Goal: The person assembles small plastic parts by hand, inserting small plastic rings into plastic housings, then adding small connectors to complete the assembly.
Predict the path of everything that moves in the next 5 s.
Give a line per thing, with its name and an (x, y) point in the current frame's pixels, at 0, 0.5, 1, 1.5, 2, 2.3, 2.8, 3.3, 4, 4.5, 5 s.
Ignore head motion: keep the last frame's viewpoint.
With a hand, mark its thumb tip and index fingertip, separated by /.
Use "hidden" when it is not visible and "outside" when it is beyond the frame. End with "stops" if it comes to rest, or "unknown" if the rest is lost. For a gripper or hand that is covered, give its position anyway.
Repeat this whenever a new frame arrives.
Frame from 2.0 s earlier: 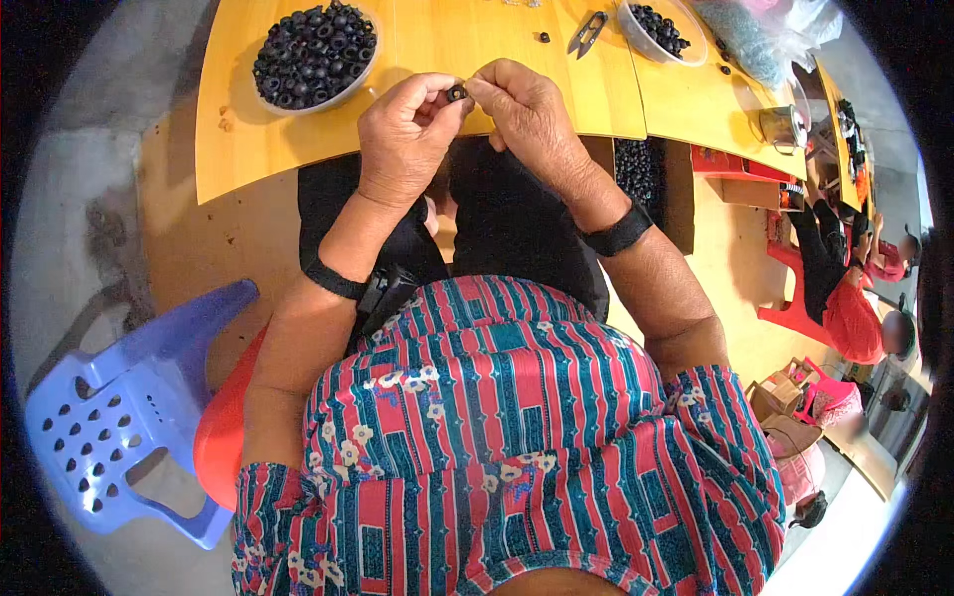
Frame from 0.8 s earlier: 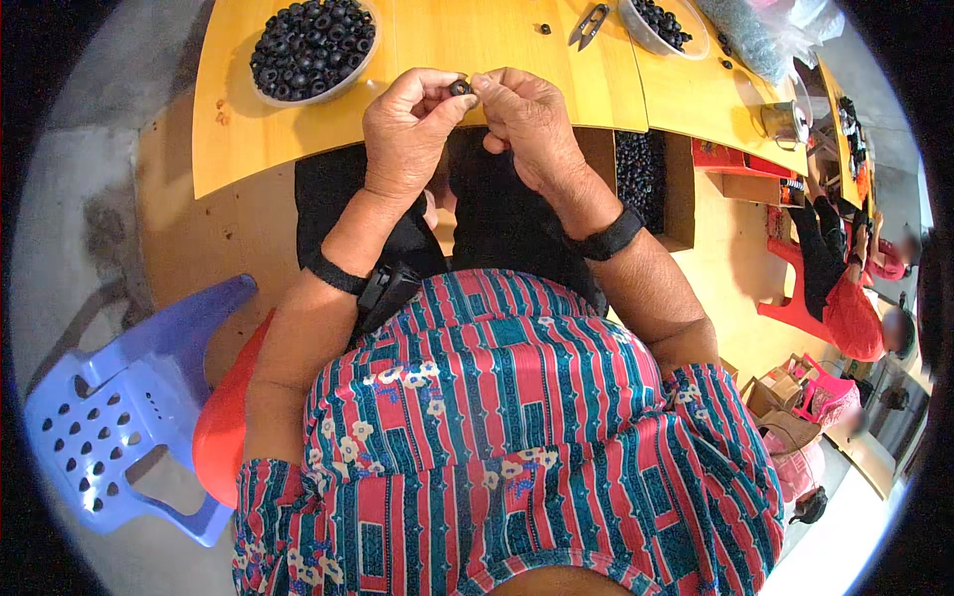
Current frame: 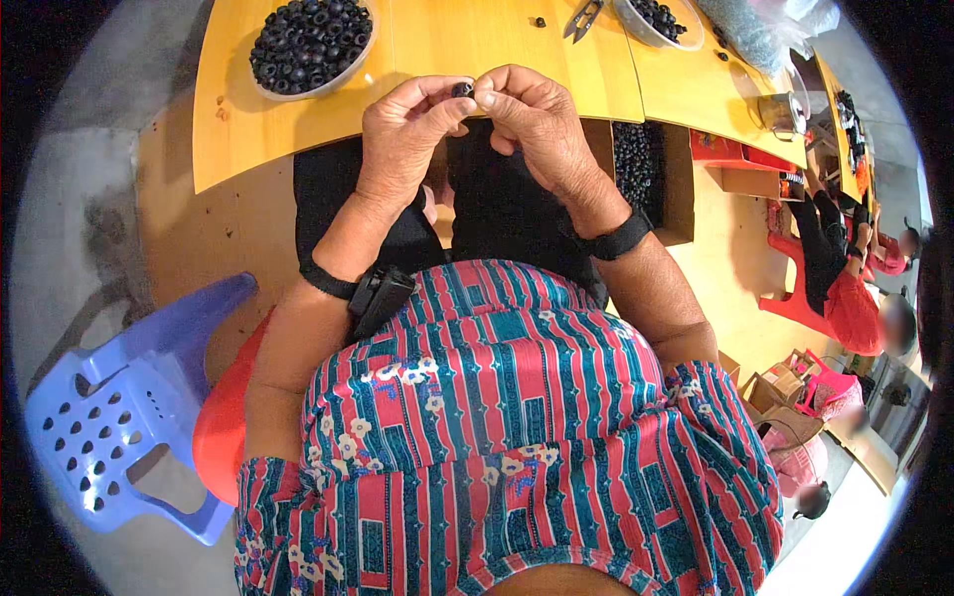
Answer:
black round plastic housing: (462, 89) (467, 114) (447, 106) (446, 132) (446, 146) (448, 150) (446, 123) (450, 124) (460, 133) (466, 139) (468, 142)
small black plastic connector: hidden hidden hidden hidden (502, 125) (507, 127) (495, 112) (497, 115) (486, 130) (486, 135) (488, 140)
left hand: (467, 104)/(465, 89) (465, 130)/(468, 105) (441, 114)/(453, 105) (442, 140)/(453, 130) (445, 154)/(454, 144) (445, 158)/(455, 147) (441, 131)/(452, 119) (444, 133)/(454, 120) (465, 148)/(465, 130) (469, 152)/(467, 127) (473, 154)/(471, 133)
right hand: (482, 94)/(475, 103) (483, 127)/(476, 105) (505, 97)/(485, 88) (506, 113)/(484, 110) (499, 129)/(477, 116) (506, 127)/(486, 115) (495, 122)/(496, 104) (497, 123)/(498, 107) (497, 136)/(493, 121) (496, 142)/(492, 126) (499, 146)/(492, 129)

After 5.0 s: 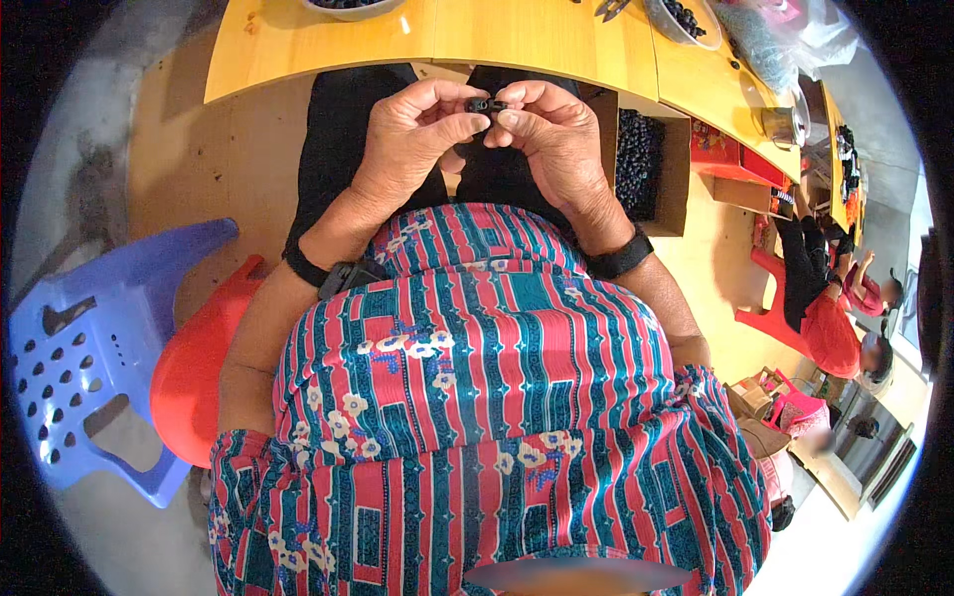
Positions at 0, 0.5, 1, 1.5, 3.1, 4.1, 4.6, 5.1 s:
black round plastic housing: (477, 106) (472, 103) (468, 99) (468, 96) (443, 100) (447, 105) (451, 109) (456, 112)
small black plastic connector: (498, 106) (496, 106) (492, 106) (484, 124) (494, 96) (484, 103) (478, 108) (476, 110)
left hand: (480, 118)/(481, 98) (475, 117)/(477, 96) (469, 114)/(472, 97) (457, 103)/(472, 95) (437, 110)/(446, 99) (446, 118)/(451, 102) (454, 125)/(456, 107) (458, 126)/(459, 106)
right hand: (508, 113)/(503, 96) (506, 114)/(505, 97) (499, 116)/(502, 105) (492, 102)/(485, 107) (489, 108)/(479, 83) (491, 109)/(492, 87) (491, 112)/(485, 97) (488, 115)/(478, 105)

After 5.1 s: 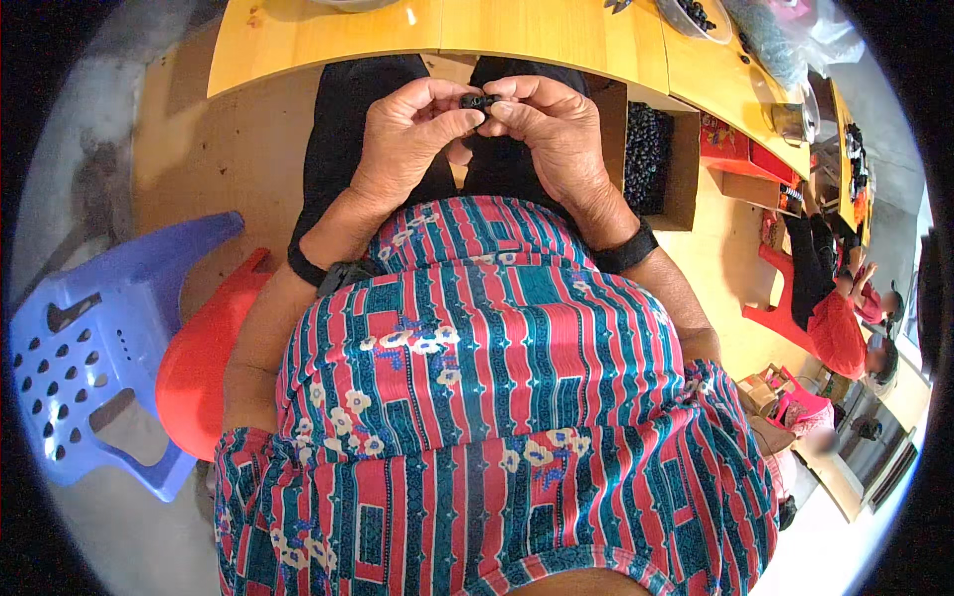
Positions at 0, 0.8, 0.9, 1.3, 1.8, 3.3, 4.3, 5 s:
left hand: (473, 115)/(474, 95) (474, 120)/(473, 100) (474, 120)/(473, 100) (471, 118)/(471, 100) (472, 116)/(471, 102) (454, 98)/(463, 87) (468, 97)/(476, 71) (460, 89)/(467, 65)
right hand: (502, 105)/(492, 94) (497, 110)/(491, 97) (496, 110)/(491, 98) (496, 109)/(488, 99) (493, 109)/(486, 102) (485, 104)/(484, 106) (498, 90)/(488, 89) (490, 81)/(486, 85)

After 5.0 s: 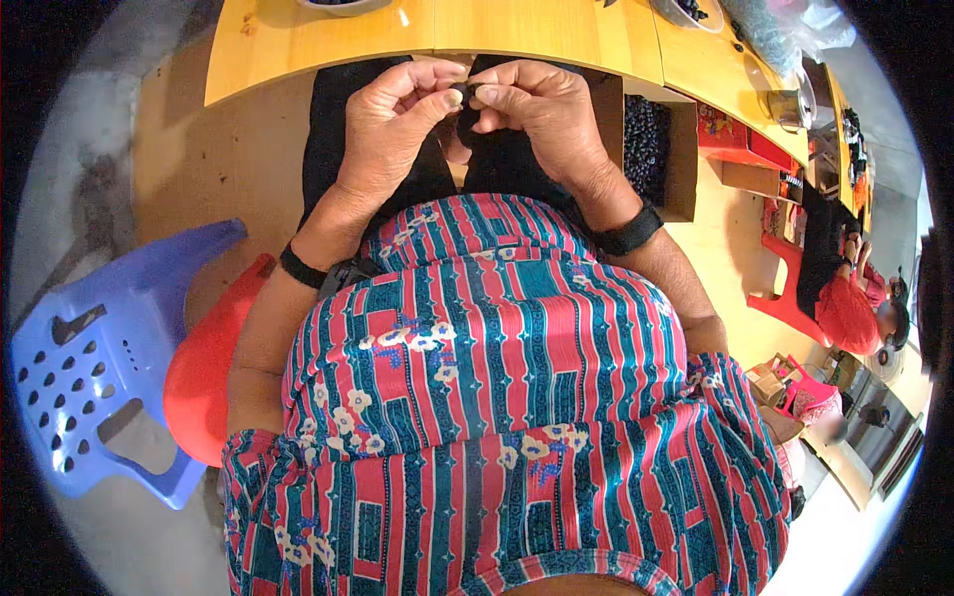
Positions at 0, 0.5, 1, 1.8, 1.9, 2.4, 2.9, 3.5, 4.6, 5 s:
black round plastic housing: (465, 94) (464, 81) (469, 75) (470, 86) (471, 85) (477, 91) (480, 102) (483, 96) (485, 88) (487, 85)
left hand: (452, 98)/(457, 73) (446, 78)/(452, 62) (447, 71)/(458, 58) (456, 79)/(469, 53) (457, 78)/(471, 51) (463, 84)/(479, 49) (472, 98)/(483, 53) (471, 81)/(480, 55) (469, 82)/(478, 50) (467, 74)/(466, 47)
right hand: (482, 89)/(477, 93) (482, 77)/(478, 72) (481, 86)/(486, 62) (483, 95)/(480, 75) (483, 90)/(485, 74) (491, 86)/(483, 84) (495, 110)/(464, 91) (494, 107)/(477, 82) (495, 99)/(506, 90) (496, 96)/(509, 81)

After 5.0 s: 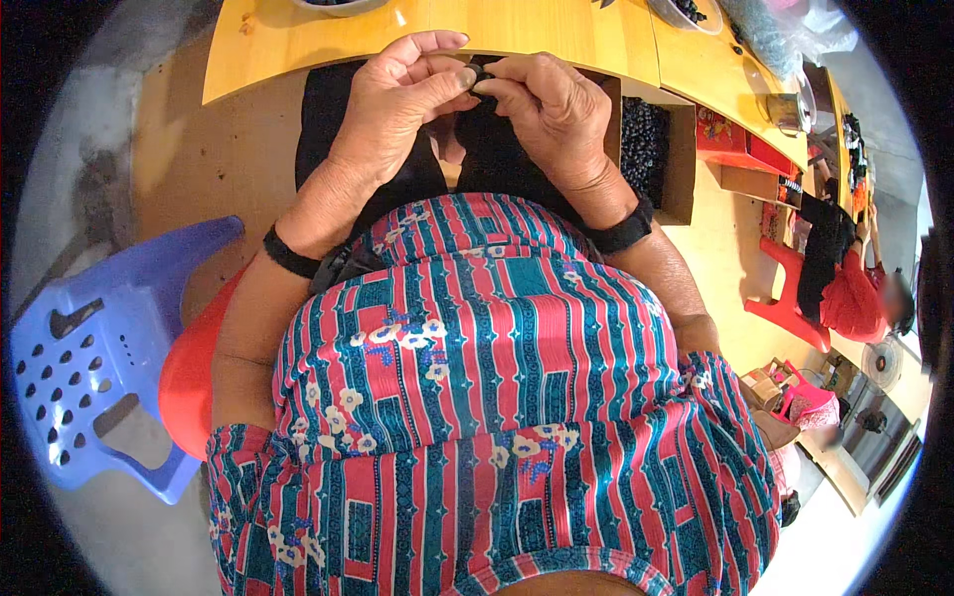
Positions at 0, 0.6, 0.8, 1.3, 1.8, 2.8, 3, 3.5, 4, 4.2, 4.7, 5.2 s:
black round plastic housing: (479, 79) (476, 82) (475, 85) (471, 106) (474, 96) (474, 82) (472, 88) (473, 92) (475, 92) (476, 87) (475, 90) (477, 81)
left hand: (459, 69)/(459, 43) (461, 75)/(469, 51) (461, 77)/(469, 53) (461, 101)/(476, 54) (455, 81)/(470, 55) (460, 75)/(466, 45) (458, 82)/(470, 52) (456, 90)/(469, 56) (467, 103)/(481, 63) (487, 123)/(493, 76) (495, 117)/(485, 66) (495, 102)/(484, 59)
right hand: (488, 90)/(500, 75) (486, 89)/(496, 88) (485, 89)/(494, 90) (481, 122)/(459, 96) (480, 116)/(471, 81) (481, 101)/(485, 102) (478, 109)/(485, 103) (479, 111)/(479, 88) (479, 109)/(464, 86) (476, 101)/(468, 83) (475, 103)/(470, 82) (480, 90)/(473, 74)

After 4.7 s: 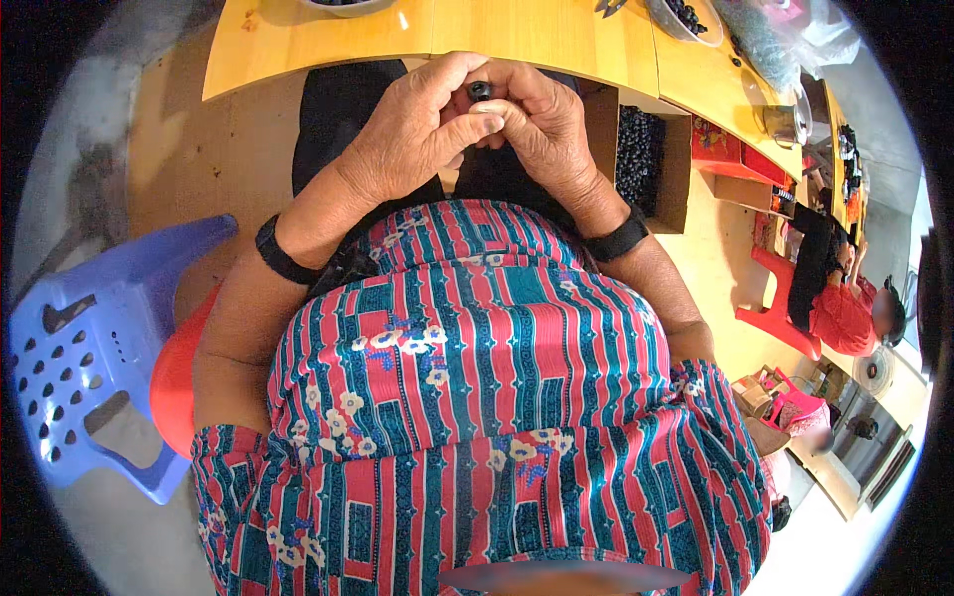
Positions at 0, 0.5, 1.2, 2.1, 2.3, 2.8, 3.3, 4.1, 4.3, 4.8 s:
black round plastic housing: (479, 91) (481, 82) (696, 24) hidden hidden hidden hidden hidden hidden hidden
black round plastic housing: hidden hidden hidden hidden hidden outside (469, 5) (465, 67) (462, 66) (460, 105)
left hand: (498, 118)/(490, 67) (499, 103)/(489, 61) (408, 127)/(422, 108) (471, 163)/(481, 145) (476, 165)/(485, 147) (479, 164)/(488, 145) (442, 124)/(455, 105) (469, 83)/(470, 56) (468, 85)/(466, 63) (467, 121)/(463, 101)
right hand: (479, 104)/(474, 82) (484, 91)/(477, 75) (694, 19)/(705, 15) outside outside outside (475, 15)/outside (491, 67)/(472, 78) (501, 58)/(486, 59) outside

